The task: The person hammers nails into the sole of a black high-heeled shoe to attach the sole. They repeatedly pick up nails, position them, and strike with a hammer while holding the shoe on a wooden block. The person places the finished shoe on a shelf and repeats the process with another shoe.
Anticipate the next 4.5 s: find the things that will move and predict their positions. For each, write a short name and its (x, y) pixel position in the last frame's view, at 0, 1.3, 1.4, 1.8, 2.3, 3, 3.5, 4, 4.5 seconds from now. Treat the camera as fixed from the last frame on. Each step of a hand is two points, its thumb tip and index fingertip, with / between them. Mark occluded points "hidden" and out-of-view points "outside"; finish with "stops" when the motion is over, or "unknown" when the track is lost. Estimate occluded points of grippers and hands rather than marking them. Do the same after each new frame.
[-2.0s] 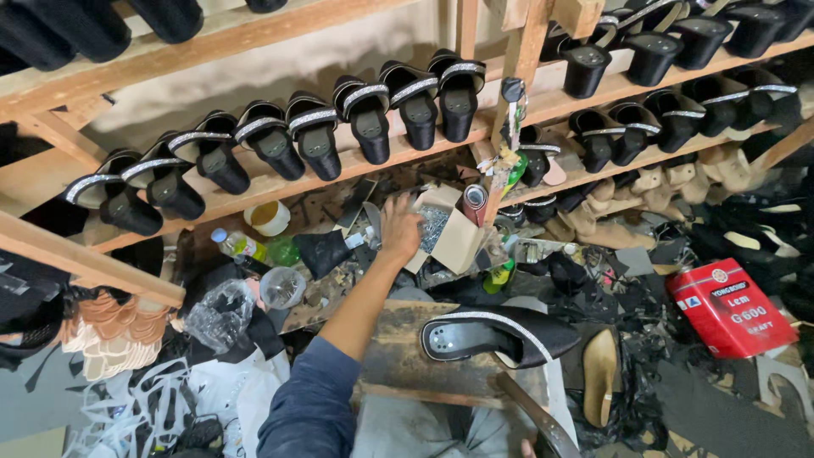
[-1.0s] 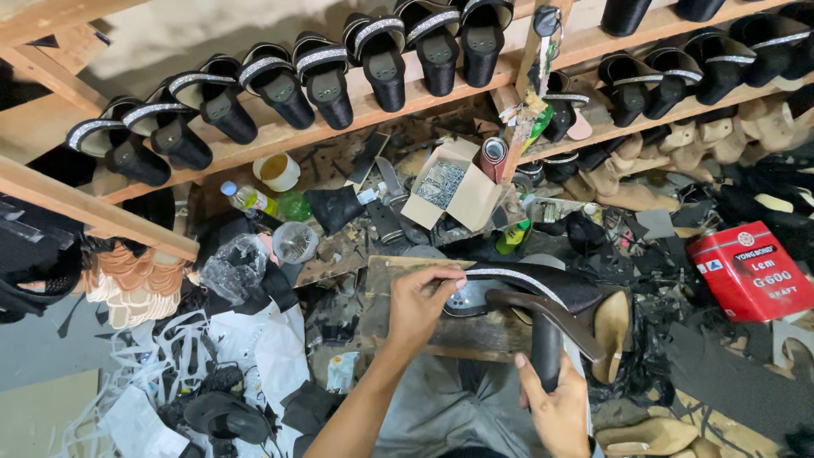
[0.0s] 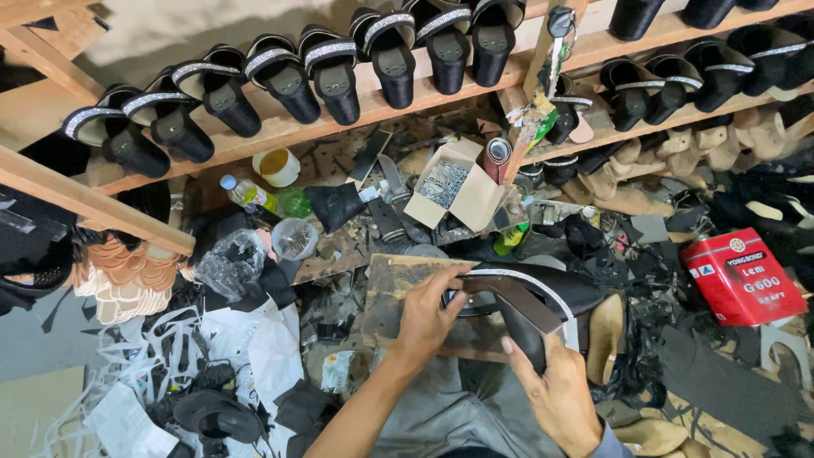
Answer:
black mule with rhinestone trim: (528, 288) (517, 288) (516, 290) (518, 290) (520, 290) (512, 275) (526, 258) (561, 297) (494, 272)
cobbler's hammer with black handle: (519, 316) (555, 364) (502, 315) (501, 324) (513, 325) (539, 405) (518, 422) stops
left hand: (467, 294)/(465, 267) (462, 317)/(416, 249) (464, 319)/(416, 250) (465, 319)/(418, 249) (466, 320)/(422, 253) (460, 301)/(421, 245) (460, 292)/(465, 250) (514, 354)/(505, 308) (450, 262)/(519, 264)
right hand: (513, 346)/(524, 327) (519, 348)/(523, 341) (507, 347)/(515, 345) (499, 351)/(512, 340) (505, 355)/(520, 338) (552, 382)/(559, 372) (587, 361)/(589, 359) (545, 352)/(542, 314) (538, 377)/(541, 324)

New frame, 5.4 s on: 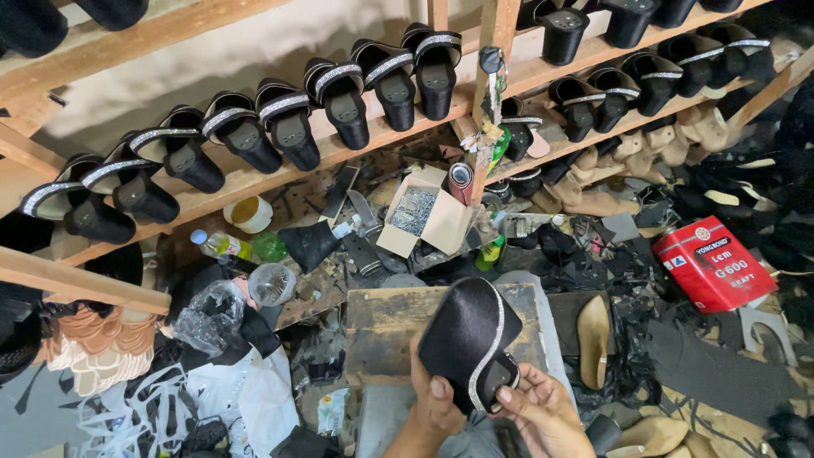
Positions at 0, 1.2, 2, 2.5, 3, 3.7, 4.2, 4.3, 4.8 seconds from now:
black mule with rhinestone trim: (471, 341) (520, 395) (464, 289) (556, 232) (553, 112) (543, 115) stops
black slingback high-heeled shoe: (575, 107) (575, 107) (575, 107) (575, 107) (575, 107) (579, 111) (606, 196) (601, 249) (508, 308)
left hand: (438, 377)/(446, 315) (517, 411)/(491, 362) (451, 295)/(457, 268) (451, 284)/(428, 247) (404, 291)/(387, 268) (398, 293)/(392, 275) (411, 302)/(416, 287) (446, 309)/(452, 297) (485, 363)/(465, 310)
right hand: (505, 391)/(504, 371) (523, 400)/(533, 362) (500, 396)/(531, 351) (575, 291)/(595, 269) (545, 113)/(562, 95) (569, 101)/(582, 79) (622, 223)/(618, 211) (621, 281)/(626, 267) (498, 359)/(515, 329)

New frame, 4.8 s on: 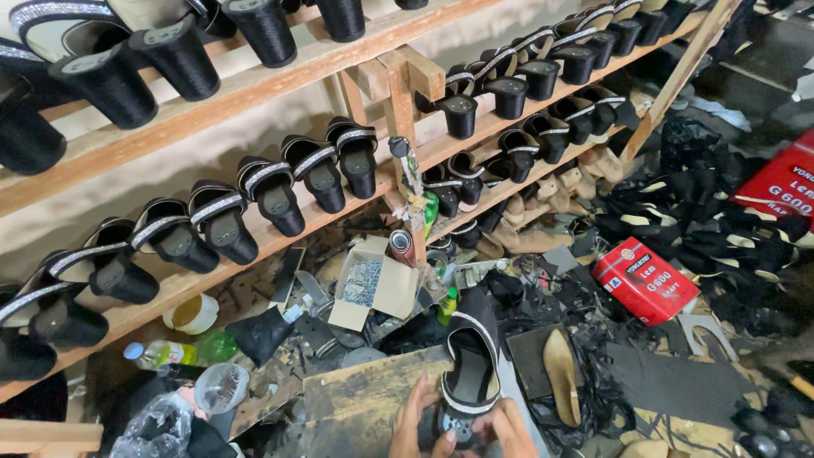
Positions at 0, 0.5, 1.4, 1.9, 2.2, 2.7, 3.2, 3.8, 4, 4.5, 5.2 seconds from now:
black slingback high-heeled shoe: (471, 363) (479, 357) (461, 363) (460, 375) (465, 379) (478, 423) (466, 408) (453, 371) (454, 372) (451, 375) (461, 367)
left hand: (451, 430)/(424, 377) (441, 429)/(434, 378) (427, 410)/(402, 362) (436, 390)/(400, 347) (441, 384)/(406, 339) (393, 374)/(406, 347) (409, 394)/(400, 348) (426, 412)/(385, 348) (426, 416)/(384, 350) (423, 425)/(382, 346) (359, 286)/(357, 280)
right hand: (465, 422)/(477, 386) (453, 436)/(467, 401) (464, 411)/(461, 370) (457, 401)/(444, 358) (471, 400)/(461, 367) (487, 362)/(441, 388) (477, 374)/(452, 374) (443, 408)/(412, 378) (454, 409)/(418, 381) (458, 427)/(440, 381) outside

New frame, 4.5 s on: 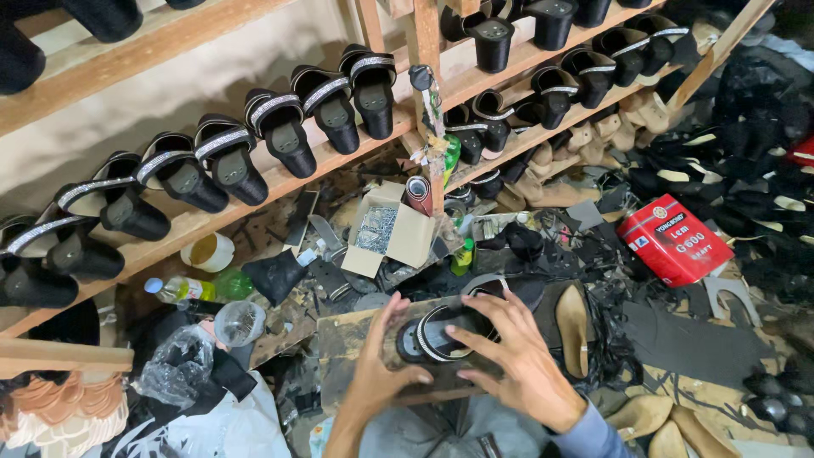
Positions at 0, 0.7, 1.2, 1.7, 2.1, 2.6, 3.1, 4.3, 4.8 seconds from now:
cobbler's hammer with black handle: (490, 447) (514, 439) (527, 435) (570, 369) (571, 359) (491, 370) (441, 360) outside (573, 371)
left hand: (433, 375)/(395, 296) (373, 233)/(371, 227) (366, 214)/(362, 207) (376, 319)/(368, 303) (401, 345)/(398, 336) (403, 352)/(393, 332) (400, 352)/(382, 323) (425, 365)/(356, 308) (425, 363)/(358, 307)
right hand: (468, 379)/(453, 335) (560, 427)/(547, 416) (579, 434)/(562, 424) (559, 414)/(569, 394) (543, 396)/(553, 383) (482, 411)/(494, 384) (450, 393)/(458, 373) outside/(498, 435) (522, 410)/(524, 395)

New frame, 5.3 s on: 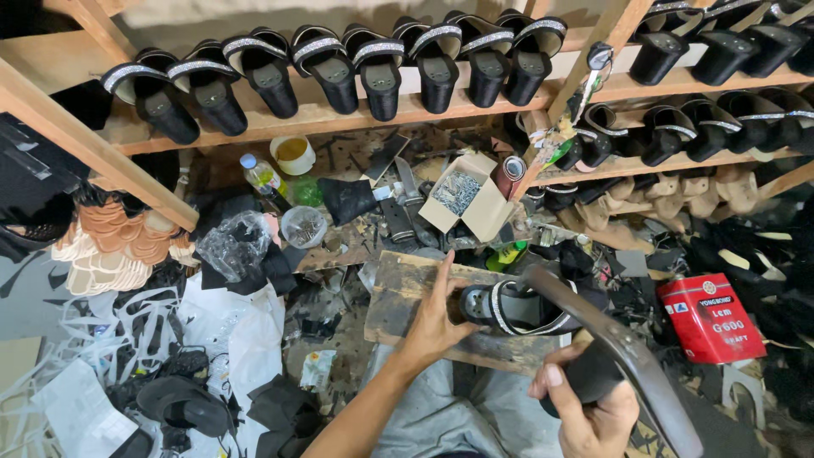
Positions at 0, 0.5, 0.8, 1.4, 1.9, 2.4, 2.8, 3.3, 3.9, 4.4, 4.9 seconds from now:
cobbler's hammer with black handle: (604, 356) (591, 348) (500, 329) (513, 326) (524, 346) (504, 434) stops
black slingback high-heeled shoe: (528, 307) (525, 304) (534, 302) (538, 304) (539, 305) (557, 277) (569, 298) (549, 240) (545, 229) stops
left hand: (482, 329)/(446, 251) (480, 327)/(442, 250) (477, 328)/(438, 253) (476, 328)/(440, 252) (482, 329)/(452, 254) (547, 314)/(513, 250) (514, 305)/(498, 261) (495, 288)/(536, 287) (489, 289)/(534, 288) (486, 291)/(526, 290) (481, 287)/(503, 279)
right hand: (556, 372)/(564, 363) (556, 379)/(563, 353) (508, 372)/(507, 354) (507, 354)/(514, 340) (511, 375)/(522, 347) (565, 406)/(577, 385) (645, 348)/(675, 311) (639, 314)/(717, 261) (510, 344)/(556, 313) (508, 336)/(554, 314) (506, 330)/(552, 303)

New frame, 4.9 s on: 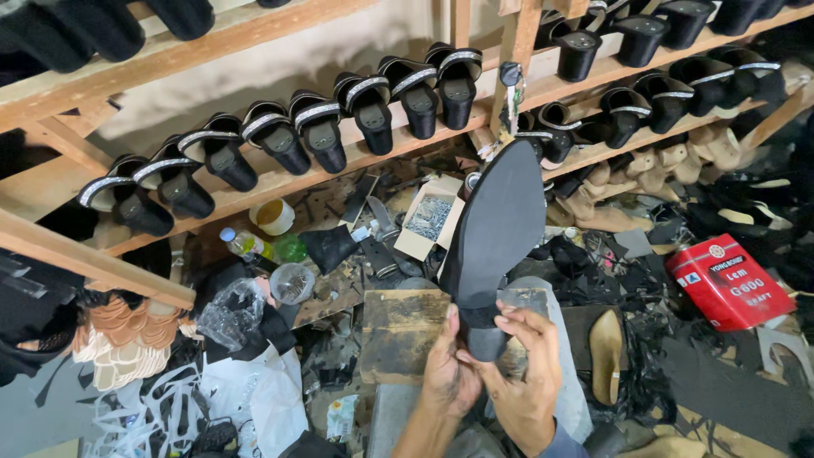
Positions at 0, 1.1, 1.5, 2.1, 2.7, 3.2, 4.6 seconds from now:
black slingback high-heeled shoe: (496, 244) (501, 316) stops
small metal nail: hidden hidden hidden hidden (420, 213) (409, 314) (428, 318)
left hand: (449, 311)/(470, 298) (460, 348)/(469, 321) (399, 278)/(407, 265) (432, 200)/(428, 193) (415, 213)/(419, 205) (406, 322)/(404, 309) (422, 310)/(426, 303)
right hand: (469, 352)/(504, 317) (544, 320)/(566, 283) (543, 355)/(553, 338) (508, 381)/(499, 365) (533, 379)/(535, 374) (561, 319)/(579, 291) (504, 307)/(505, 299)

